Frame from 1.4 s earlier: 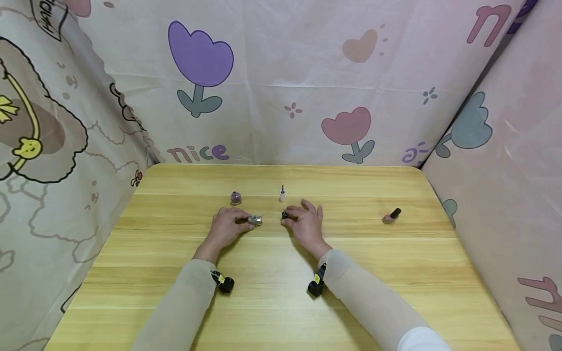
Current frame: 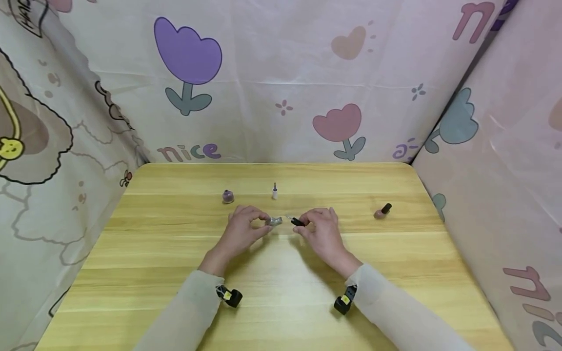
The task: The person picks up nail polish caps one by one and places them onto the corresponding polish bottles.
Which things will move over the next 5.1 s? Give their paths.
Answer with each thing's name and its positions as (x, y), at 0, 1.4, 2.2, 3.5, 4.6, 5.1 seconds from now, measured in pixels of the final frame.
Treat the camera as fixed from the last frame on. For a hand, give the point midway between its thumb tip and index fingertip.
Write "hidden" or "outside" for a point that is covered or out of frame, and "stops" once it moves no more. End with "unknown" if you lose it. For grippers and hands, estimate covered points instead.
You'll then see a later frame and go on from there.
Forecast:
silver nail polish bottle: (274, 221) (281, 228) (282, 229) stops
left hand: (265, 227) (274, 232) (275, 233) (278, 234) stops

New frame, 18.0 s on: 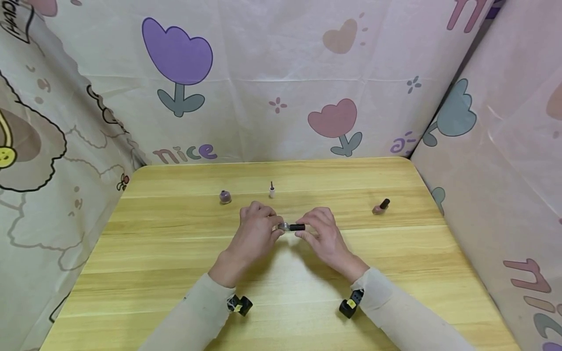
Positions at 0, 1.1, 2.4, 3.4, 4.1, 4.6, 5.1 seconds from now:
silver nail polish bottle: (283, 227) (285, 228) (284, 229) (284, 228) (287, 225) (291, 222) (298, 221)
black nail polish brush cap: (297, 227) (297, 227) (297, 228) (297, 227) (295, 220) (300, 217) (306, 215)
left hand: (279, 230) (279, 230) (279, 231) (278, 230) (283, 229) (289, 226) (294, 224)
right hand: (291, 231) (291, 230) (290, 231) (291, 230) (287, 221) (292, 218) (299, 216)

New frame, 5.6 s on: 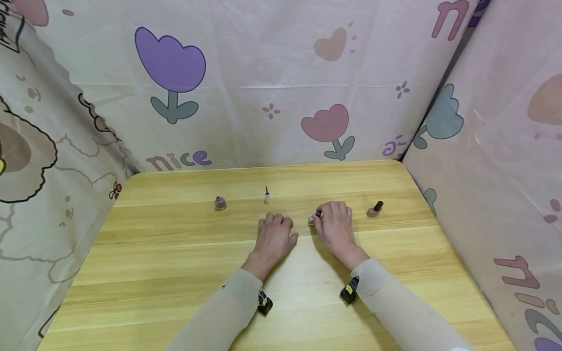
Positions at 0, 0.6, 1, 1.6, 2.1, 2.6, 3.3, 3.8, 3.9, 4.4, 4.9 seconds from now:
silver nail polish bottle: (312, 220) (335, 214) (338, 214) (338, 214) hidden hidden (337, 214) stops
black nail polish brush cap: (319, 213) (343, 207) stops
left hand: (289, 231) (288, 232) (288, 232) (288, 233) (282, 232) (257, 226) (203, 213) (206, 207) (208, 207) (212, 206) (213, 208)
right hand: (312, 214) (336, 208) (340, 208) (339, 207) (336, 202) (310, 205) (285, 219) (282, 223) (282, 222) (280, 222) (270, 199)

